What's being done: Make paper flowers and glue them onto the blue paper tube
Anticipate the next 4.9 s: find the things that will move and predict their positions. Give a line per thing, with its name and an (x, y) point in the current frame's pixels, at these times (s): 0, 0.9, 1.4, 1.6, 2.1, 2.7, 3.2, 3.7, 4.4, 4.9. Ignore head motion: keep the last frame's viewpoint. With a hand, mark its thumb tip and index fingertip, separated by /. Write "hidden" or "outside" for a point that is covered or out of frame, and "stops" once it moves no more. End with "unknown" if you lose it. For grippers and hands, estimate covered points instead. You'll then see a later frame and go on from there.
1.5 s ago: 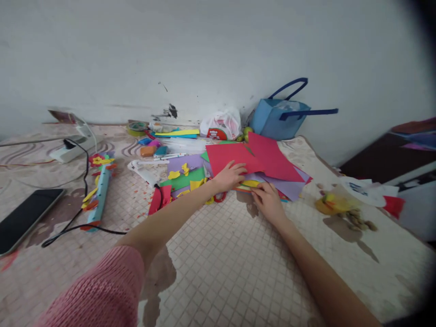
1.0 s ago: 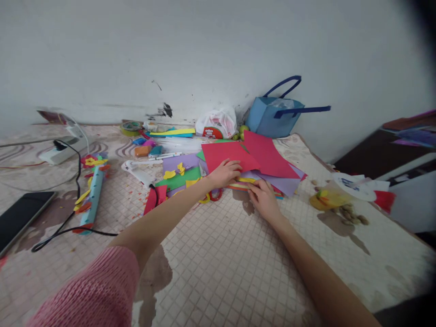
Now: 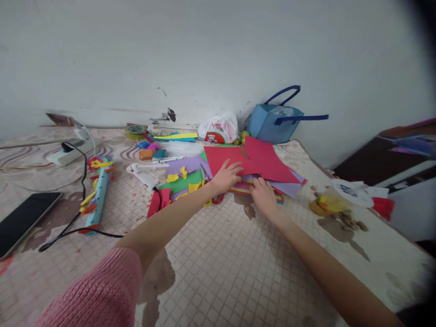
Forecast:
left hand: (237, 182)/(240, 183) (232, 181)/(235, 179) (232, 182)/(233, 180) (229, 182)/(232, 179) (233, 181)/(237, 183) (232, 183)/(236, 183) (236, 187)/(235, 187) (235, 185)/(234, 186) (236, 184)/(236, 184) (235, 196)/(236, 181)
right hand: (254, 190)/(252, 192) (250, 186)/(251, 188) (249, 184)/(247, 186) (248, 185)/(247, 187) (247, 190)/(246, 190) (248, 188)/(249, 192) (248, 188)/(249, 191) (248, 187)/(248, 190) (241, 183)/(241, 186) (256, 195)/(256, 195)

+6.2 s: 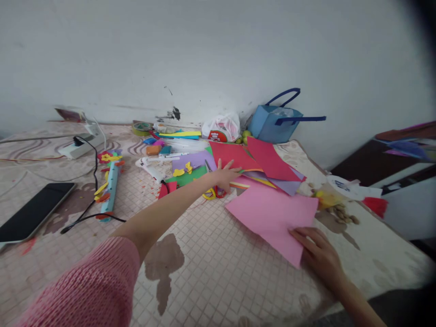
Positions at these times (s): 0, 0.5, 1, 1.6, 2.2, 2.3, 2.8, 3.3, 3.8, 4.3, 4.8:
pink paper sheet: (274, 216) (253, 281) (194, 283) (200, 270) (191, 240) (190, 239) (191, 228) stops
left hand: (230, 193)/(244, 178) (213, 261)/(223, 262) (138, 321)/(151, 316) (131, 311)/(150, 304) (140, 287)/(164, 278) (147, 296)/(162, 291) (156, 265)/(142, 281) (157, 262)/(147, 273) (157, 264)/(150, 272) (159, 270)/(155, 269) (159, 268)/(153, 274)
right hand: (301, 242)/(290, 231) (286, 317)/(272, 303) (242, 282)/(227, 278) (241, 281)/(236, 275) (238, 286)/(222, 280) (235, 294)/(223, 288) (228, 257)/(232, 265) (227, 255)/(232, 263) (226, 256)/(232, 265) (227, 267)/(229, 267) (225, 260)/(232, 268)

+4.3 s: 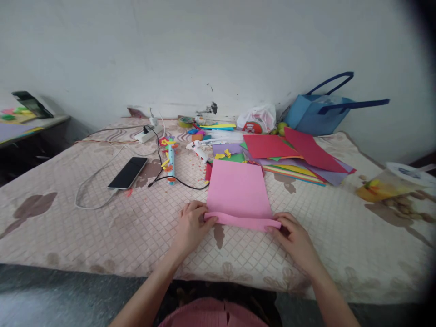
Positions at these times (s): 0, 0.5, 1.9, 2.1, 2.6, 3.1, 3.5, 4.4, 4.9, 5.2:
left hand: (215, 218)/(211, 218) (214, 218)/(209, 221) (214, 226)/(213, 223) (216, 236)/(223, 226) (215, 219)/(212, 225) (211, 219)/(202, 225) stops
right hand: (270, 227)/(272, 229) (268, 222)/(274, 230) (270, 233)/(270, 231) (273, 244)/(266, 236) (268, 230)/(268, 236) (264, 226)/(274, 235) (270, 232)/(275, 236) (273, 230)/(279, 238) stops

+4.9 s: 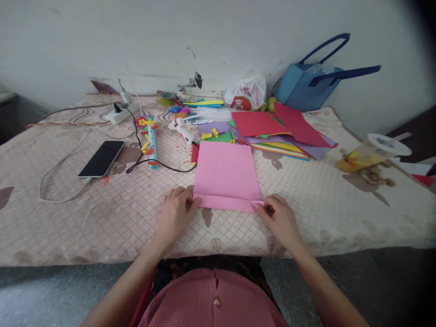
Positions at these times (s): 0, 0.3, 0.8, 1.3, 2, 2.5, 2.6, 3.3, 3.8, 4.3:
left hand: (198, 200)/(191, 207) (197, 201)/(191, 207) (195, 201)/(189, 198) (194, 200)/(189, 195) (195, 200)/(190, 194) (198, 203)/(214, 191) (202, 208)/(225, 199) (209, 222)/(220, 214) (226, 245)/(221, 213) (231, 246)/(225, 213)
right hand: (256, 205)/(264, 213) (257, 205)/(264, 212) (257, 204)/(265, 213) (258, 205)/(264, 212) (259, 205)/(262, 201) (258, 205)/(261, 202) (258, 205)/(261, 202) (258, 204)/(261, 202) (259, 205)/(260, 201) (258, 207)/(261, 198)

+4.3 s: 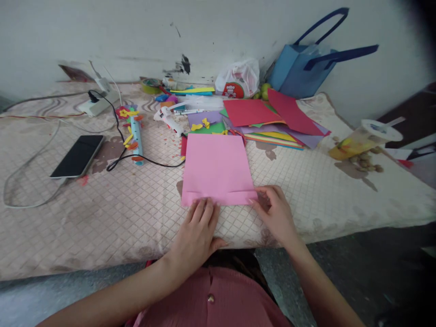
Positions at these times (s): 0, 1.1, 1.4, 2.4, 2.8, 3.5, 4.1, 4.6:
left hand: (225, 241)/(218, 208) (227, 239)/(219, 207) (225, 240)/(219, 207) (222, 239)/(222, 213) (217, 243)/(220, 212) (187, 242)/(191, 211) (212, 246)/(214, 216) (193, 235)/(201, 210)
right hand: (252, 200)/(255, 191) (228, 239)/(226, 210) (253, 230)/(252, 205) (226, 229)/(216, 207) (224, 228)/(215, 206) (223, 228)/(216, 206) (213, 232)/(204, 208) (243, 232)/(244, 205)

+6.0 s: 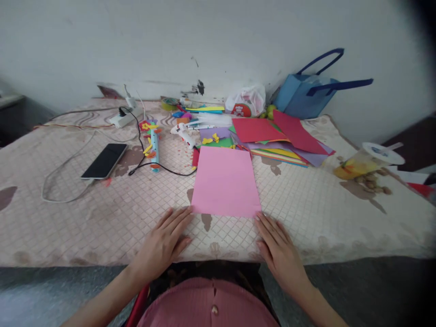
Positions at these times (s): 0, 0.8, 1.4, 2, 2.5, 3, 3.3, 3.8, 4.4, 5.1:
pink paper sheet: (226, 180) (225, 181) (221, 189) (208, 194) (214, 181) stops
scissors with red and yellow handles: (237, 145) (237, 145) (236, 145) (247, 138) (284, 183) (294, 213) stops
left hand: (188, 238)/(196, 216) (200, 177)/(194, 170) (197, 185)/(194, 183) (183, 187)/(181, 185) (200, 188)/(207, 178) (227, 228)/(241, 209) (231, 208)/(250, 204) (232, 219)/(252, 207) (233, 211)/(253, 203) (234, 210)/(251, 201)
right hand: (259, 241)/(255, 220) (246, 152)/(243, 152) (236, 148)/(240, 145) (245, 140)/(253, 135) (275, 190)/(277, 184) (290, 221)/(286, 205) (291, 221)/(286, 206) (291, 221)/(288, 207) stops

